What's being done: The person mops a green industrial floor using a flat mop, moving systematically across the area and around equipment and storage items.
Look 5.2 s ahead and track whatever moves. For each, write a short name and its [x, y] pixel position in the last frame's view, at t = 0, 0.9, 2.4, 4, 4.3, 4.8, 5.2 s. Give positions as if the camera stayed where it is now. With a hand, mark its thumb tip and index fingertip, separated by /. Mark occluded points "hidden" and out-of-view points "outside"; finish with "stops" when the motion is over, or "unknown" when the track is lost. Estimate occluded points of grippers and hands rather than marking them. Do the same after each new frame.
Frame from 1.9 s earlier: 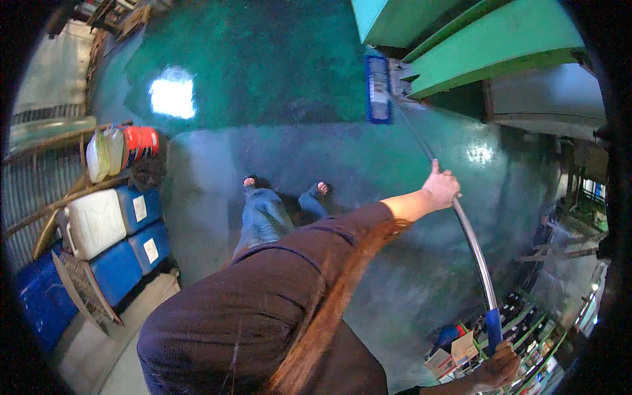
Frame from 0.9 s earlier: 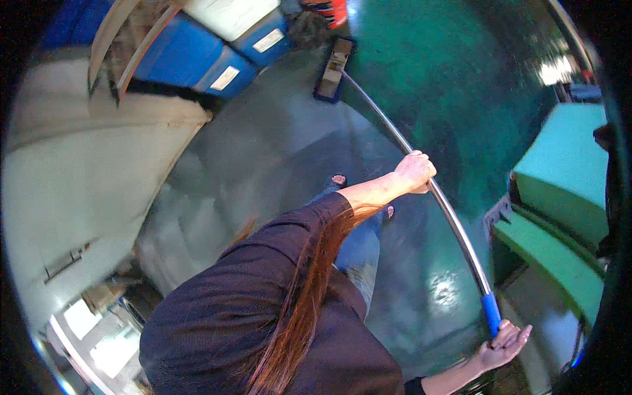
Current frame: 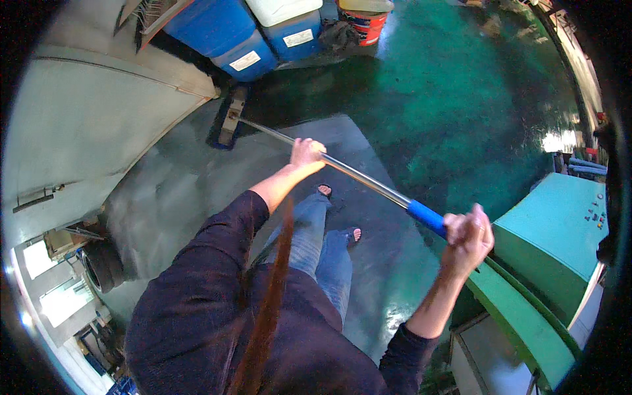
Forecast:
blue flat mop with metal handle: [334, 163] [498, 244] [255, 219] [346, 350] [267, 301] [209, 275] [294, 363]
left hand: [323, 157]/[320, 157] [494, 221]/[487, 217] [272, 203]/[260, 188] [341, 380]/[342, 376] [271, 292]/[273, 289] [219, 249]/[215, 247] [300, 373]/[301, 372]
right hand: [479, 211]/[465, 227] [531, 367]/[528, 361] [333, 295]/[325, 304] outside outside [250, 337]/[244, 336] outside

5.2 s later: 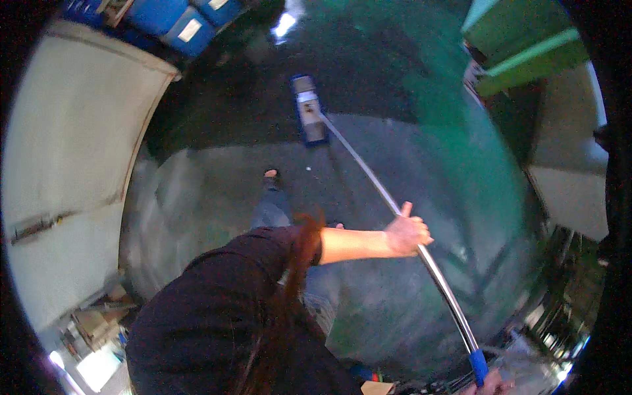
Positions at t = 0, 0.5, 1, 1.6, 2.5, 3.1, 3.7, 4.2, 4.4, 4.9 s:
blue flat mop with metal handle: [394, 207] [493, 259] [373, 241] [157, 189] [167, 194] [120, 241] [125, 252] [161, 240] [161, 235] [133, 281]
left hand: [416, 246]/[417, 243] [484, 251]/[488, 244] [405, 292]/[404, 285] [178, 185]/[175, 182] [190, 205]/[187, 201] [131, 238]/[129, 235] [138, 250]/[139, 247] [179, 261]/[183, 258] [183, 252]/[186, 249] [143, 289]/[145, 288]
right hand: [504, 392]/[499, 390] [487, 371]/[482, 370] outside [167, 198]/[181, 178] [210, 303]/[234, 284] [112, 242]/[106, 228] [116, 244]/[118, 238] outside outside [99, 351]/[85, 339]

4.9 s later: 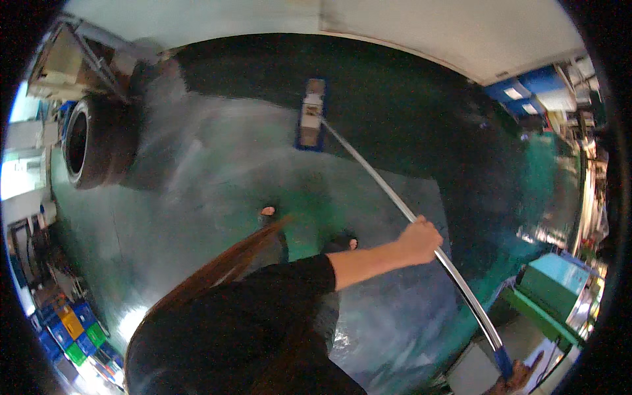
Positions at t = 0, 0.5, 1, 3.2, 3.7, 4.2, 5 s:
blue flat mop with metal handle: [408, 212] [197, 164] [368, 290] [402, 392] [433, 387] outside [277, 374]
left hand: [426, 250]/[423, 248] [202, 160]/[201, 155] [358, 281]/[365, 274] [399, 387]/[411, 385] [436, 371]/[437, 367] [327, 394]/[325, 393] [270, 344]/[275, 342]
right hand: [525, 364]/[545, 347] [254, 170]/[251, 168] [454, 366]/[461, 356] outside outside outside outside

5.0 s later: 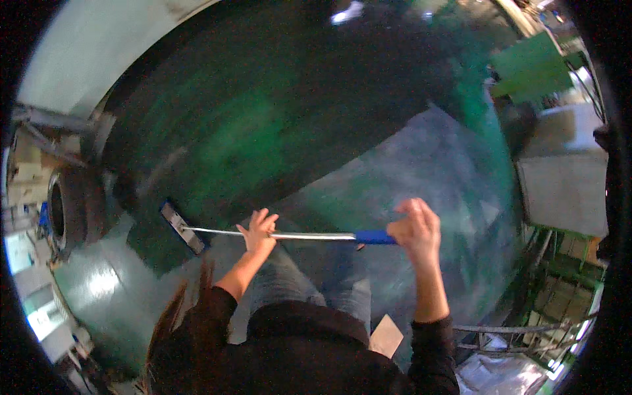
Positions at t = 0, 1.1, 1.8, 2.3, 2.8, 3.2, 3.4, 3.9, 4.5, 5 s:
blue flat mop with metal handle: [286, 236] [530, 166] [557, 209] [538, 243] [523, 296] [506, 303] [500, 269] [482, 215] [474, 332] [457, 361]
left hand: [273, 228]/[275, 220] [517, 168]/[520, 161] [545, 217]/[548, 212] [525, 246]/[523, 244] [508, 302]/[508, 299] [499, 302]/[500, 300] [486, 268]/[488, 265] [442, 190]/[443, 187] [452, 324]/[456, 322] [440, 357]/[443, 356]
right hand: [414, 202]/[402, 212] [542, 175]/[542, 176] [591, 235]/[589, 238] [568, 303]/[567, 300] [545, 334]/[545, 336] [533, 376]/[531, 380] [530, 350]/[529, 354] [517, 276]/[517, 272] outside outside

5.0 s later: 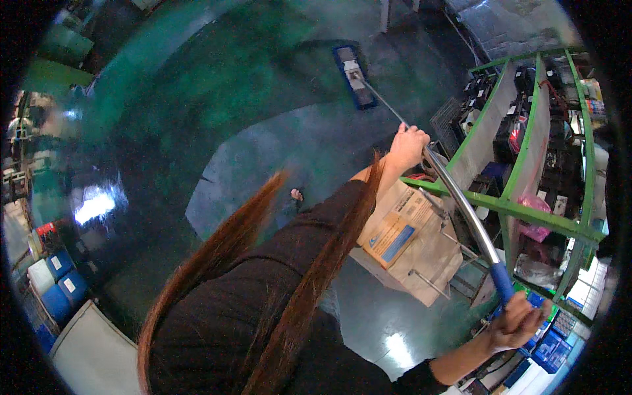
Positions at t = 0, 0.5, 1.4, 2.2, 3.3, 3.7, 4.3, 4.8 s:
blue flat mop with metal handle: [433, 161] [246, 309] [434, 260] [377, 329] [393, 368] [417, 359] outside [396, 382]
left hand: [421, 153]/[421, 148] [255, 286]/[248, 286] [424, 251]/[431, 243] [376, 305]/[377, 300] [384, 343]/[384, 338] [417, 340]/[415, 336] [343, 380]/[340, 380] [389, 367]/[387, 365]
right hand: [531, 318]/[542, 300] [426, 381]/[446, 347] unknown

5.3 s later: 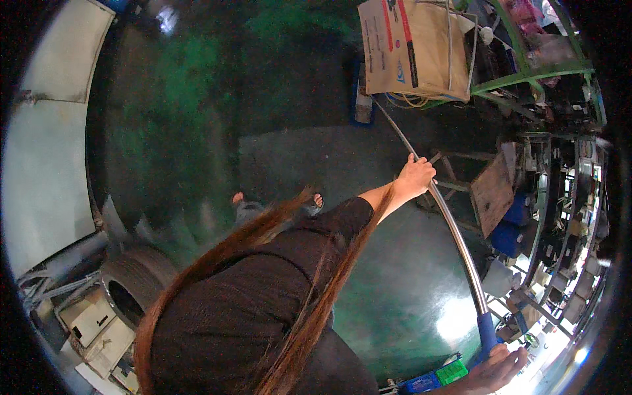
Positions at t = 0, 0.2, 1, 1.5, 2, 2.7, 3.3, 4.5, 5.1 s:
blue flat mop with metal handle: [436, 196] [430, 204] [182, 224] [120, 234] [84, 222] [86, 243] [111, 262] [189, 358] [201, 339]
left hand: [431, 184]/[428, 177] [423, 196]/[425, 189] [193, 220]/[193, 217] [129, 227]/[130, 224] [101, 212]/[100, 216] [96, 230]/[97, 236] [119, 239]/[124, 244] [201, 345]/[200, 343] [213, 313]/[218, 310]
right hand: [512, 345]/[521, 342] [521, 362]/[530, 355] [267, 261]/[280, 239] [128, 248]/[135, 240] [56, 227]/[52, 216] [61, 240]/[55, 229] [59, 317]/[43, 295] [154, 367]/[153, 362] outside

